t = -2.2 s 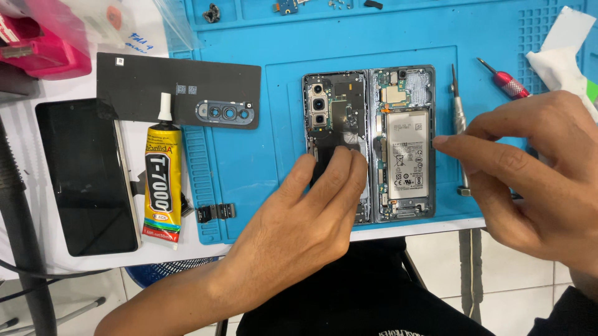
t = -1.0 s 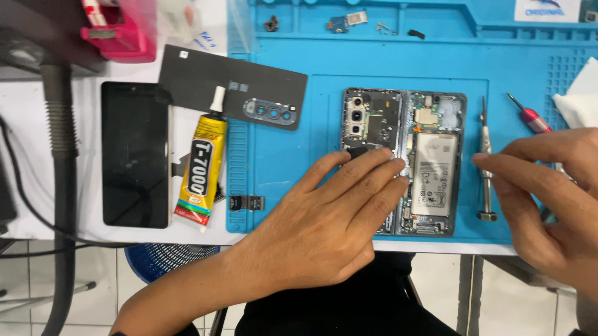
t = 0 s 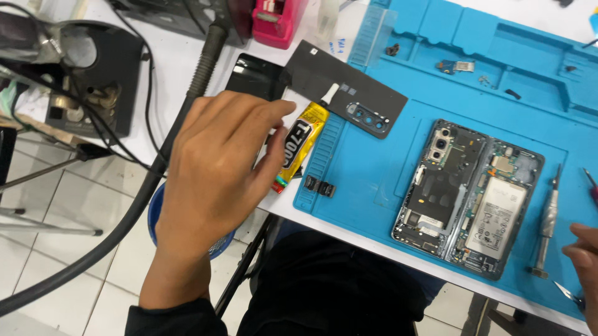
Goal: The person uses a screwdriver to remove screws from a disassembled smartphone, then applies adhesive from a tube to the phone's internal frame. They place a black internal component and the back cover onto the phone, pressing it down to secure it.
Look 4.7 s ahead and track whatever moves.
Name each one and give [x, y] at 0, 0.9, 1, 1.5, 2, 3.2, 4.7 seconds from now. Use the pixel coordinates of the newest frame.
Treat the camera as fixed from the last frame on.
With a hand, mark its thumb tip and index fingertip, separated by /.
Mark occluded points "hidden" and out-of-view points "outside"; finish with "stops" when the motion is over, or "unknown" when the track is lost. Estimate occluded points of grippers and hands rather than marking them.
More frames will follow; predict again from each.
gray phone back cover with black inner side: [344, 89] [344, 89] [353, 105] [348, 105] [434, 97] [310, 211] [375, 163]
left hand: [277, 125]/[292, 115] [322, 112]/[371, 87] [324, 107]/[365, 90] [330, 98]/[361, 87] [405, 119]/[474, 73] [308, 264]/[256, 232] [214, 215]/[211, 141]
right hand: [575, 248]/[575, 229] [585, 286]/[595, 265] [589, 287]/[597, 266] [583, 285]/[589, 266] [581, 283]/[583, 265] [383, 142]/[378, 115] [399, 178]/[410, 162]

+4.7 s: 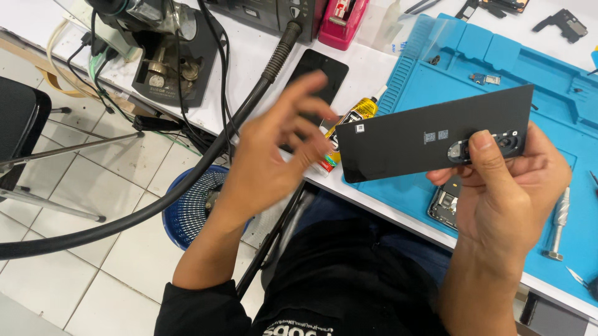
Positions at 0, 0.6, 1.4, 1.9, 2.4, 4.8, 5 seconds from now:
gray phone back cover with black inner side: [435, 135] [453, 140] [476, 147] [493, 148] [499, 158] [537, 138] [519, 155]
left hand: [327, 145]/[326, 90] [337, 116]/[340, 75] [400, 188]/[369, 180] [323, 138]/[327, 147] [457, 210]/[467, 120] [512, 176]/[508, 140] [485, 208]/[484, 164]
right hand: [473, 132]/[474, 128] [494, 141]/[493, 140] [520, 151]/[517, 149] [541, 155]/[537, 155] [540, 157]/[532, 152] unknown

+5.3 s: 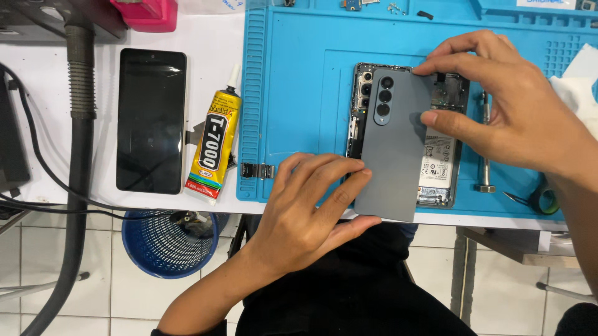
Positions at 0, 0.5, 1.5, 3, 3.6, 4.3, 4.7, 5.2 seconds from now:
gray phone back cover with black inner side: [393, 145] [381, 136] stops
left hand: [383, 215]/[365, 175] [375, 205]/[360, 170] [374, 202]/[360, 169] [369, 200]/[357, 169] [368, 199]/[357, 167] [367, 201]/[364, 165] [394, 229]/[386, 178] [403, 230]/[385, 160]
right hand: [427, 118]/[419, 73] [410, 108]/[399, 65] [409, 110]/[399, 65] [402, 123]/[397, 64] [394, 141]/[397, 63] stops

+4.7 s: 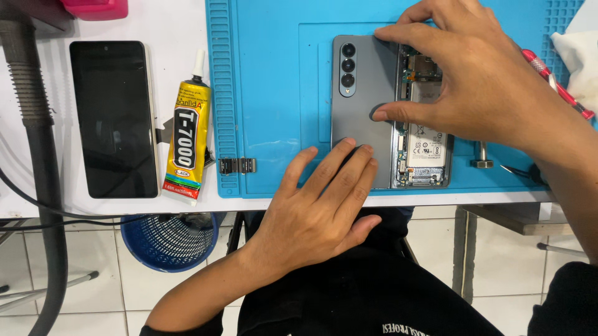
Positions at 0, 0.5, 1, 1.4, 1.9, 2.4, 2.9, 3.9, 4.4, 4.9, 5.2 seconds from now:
left hand: [383, 216]/[372, 161] [393, 216]/[370, 142] [384, 214]/[370, 152] [386, 217]/[372, 152] [385, 215]/[373, 153] [386, 214]/[379, 155] [383, 209]/[379, 154] [308, 192]/[341, 158] [317, 175]/[344, 136] stops
right hand: [380, 118]/[382, 30] [383, 118]/[380, 31] [382, 119]/[379, 26] [365, 115]/[362, 37] [358, 125]/[362, 30] [399, 128]/[401, 67] [441, 170]/[398, 172] [421, 171]/[384, 162] [425, 138]/[400, 119] [412, 117]/[392, 92] [410, 103]/[395, 77]

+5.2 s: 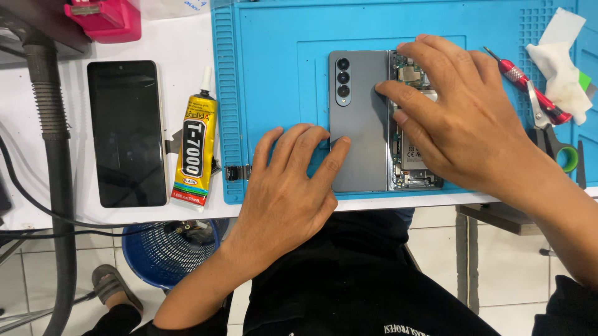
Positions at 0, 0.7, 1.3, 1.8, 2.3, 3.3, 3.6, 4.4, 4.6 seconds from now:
left hand: [320, 180]/[343, 142] [318, 181]/[343, 141] [332, 154]/[351, 111] [334, 152]/[352, 107] [328, 171]/[347, 130] [346, 183]/[368, 161] [319, 183]/[361, 150] [326, 171]/[348, 152] [298, 163]/[334, 129]
right hand: [401, 110]/[386, 87] [387, 102]/[372, 77] [402, 106]/[383, 78] [410, 122]/[387, 96] [407, 153]/[379, 128] [416, 170]/[383, 162] [430, 168]/[393, 156] [412, 167]/[375, 155] [459, 136]/[425, 115]

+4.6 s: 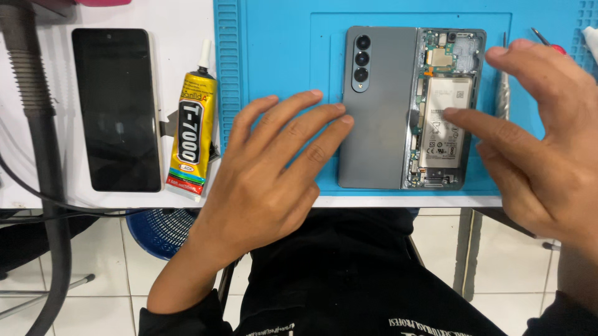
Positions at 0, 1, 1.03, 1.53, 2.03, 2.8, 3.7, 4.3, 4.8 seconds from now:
left hand: [301, 161]/[345, 126] [330, 164]/[358, 148] [330, 163]/[357, 148] [326, 167]/[359, 147] [323, 171]/[360, 148] [324, 176]/[360, 149] [382, 195]/[375, 142] [387, 198]/[370, 137] [367, 218]/[349, 143]
right hand: [489, 139]/[451, 112] [439, 163]/[396, 148] [437, 162]/[396, 148] [436, 146]/[401, 125] [430, 91]/[409, 69] unknown

